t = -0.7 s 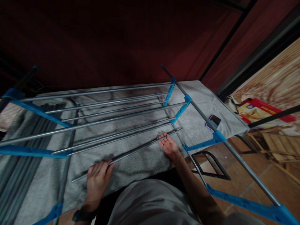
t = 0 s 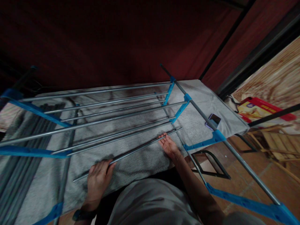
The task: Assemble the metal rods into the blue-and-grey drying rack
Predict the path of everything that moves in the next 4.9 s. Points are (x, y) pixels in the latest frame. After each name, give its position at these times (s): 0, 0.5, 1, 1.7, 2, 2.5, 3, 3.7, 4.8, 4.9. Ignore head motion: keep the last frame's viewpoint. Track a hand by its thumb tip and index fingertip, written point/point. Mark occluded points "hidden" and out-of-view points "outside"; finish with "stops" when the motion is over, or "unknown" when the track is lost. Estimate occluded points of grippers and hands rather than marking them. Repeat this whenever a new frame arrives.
grey metal rod: (133, 150) (133, 150) (134, 151) (135, 150) (138, 149) (135, 151) (138, 150) (139, 152) (136, 148) (136, 148)
right hand: (165, 135)/(165, 134) (165, 135)/(166, 135) (165, 134)/(166, 135) (167, 133)/(168, 135) (172, 129)/(171, 131) (170, 130)/(170, 134) unknown

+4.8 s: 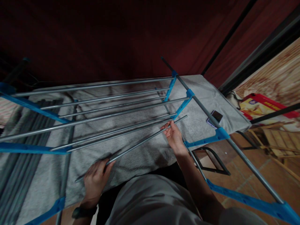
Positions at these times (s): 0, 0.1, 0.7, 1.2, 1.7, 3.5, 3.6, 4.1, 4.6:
grey metal rod: (136, 145) (136, 144) (134, 143) (133, 139) (131, 139) (125, 127) (124, 127) (123, 127) (120, 127)
left hand: (114, 163)/(110, 162) (114, 163)/(110, 162) (111, 163)/(107, 162) (111, 161)/(107, 159) (109, 159)/(105, 158) (88, 140)/(87, 138) (87, 139)/(86, 137) (87, 138)/(86, 136) (89, 137)/(85, 136)
right hand: (172, 120)/(170, 124) (171, 119)/(169, 123) (168, 116)/(165, 121) (165, 112)/(164, 117) (165, 111)/(164, 116) (177, 113)/(183, 107) (177, 113)/(183, 107) (176, 114)/(184, 106) (177, 117)/(183, 108)

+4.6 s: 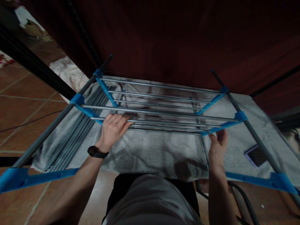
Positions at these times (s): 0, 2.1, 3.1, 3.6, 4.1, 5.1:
left hand: (131, 123)/(129, 121) (95, 110)/(92, 109) (92, 102)/(84, 107) unknown
right hand: (212, 134)/(221, 127) (181, 126)/(176, 121) (180, 126)/(176, 121) (174, 126)/(170, 120) (114, 122)/(112, 119) (106, 121)/(102, 116)

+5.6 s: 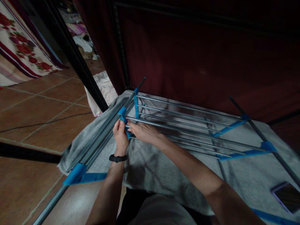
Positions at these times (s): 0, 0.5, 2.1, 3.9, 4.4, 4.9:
grey metal rod: (174, 139) (174, 139) (176, 135) (177, 138) (183, 139) (183, 139)
left hand: (122, 121)/(124, 119) (122, 121)/(124, 121) (121, 122)/(126, 122) (119, 121)/(129, 124) (113, 113)/(125, 118) (113, 111)/(123, 118)
right hand: (128, 131)/(126, 125) (130, 129)/(126, 124) (130, 130)/(128, 126) (139, 131)/(139, 130) (147, 127)/(144, 120) (147, 125)/(147, 125)

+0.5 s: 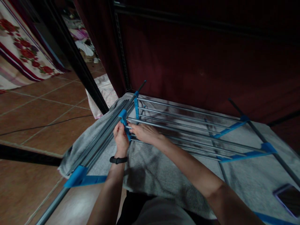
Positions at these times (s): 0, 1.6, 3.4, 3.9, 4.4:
grey metal rod: (174, 141) (176, 137) (177, 140) (183, 141) (183, 141)
left hand: (123, 123)/(124, 123) (122, 124)/(126, 124) (119, 123)/(130, 126) (114, 116)/(126, 121) (114, 113)/(124, 120)
right hand: (130, 131)/(127, 126) (131, 133)/(128, 128) (139, 133)/(139, 133) (148, 129)/(144, 122) (148, 127)/(147, 127)

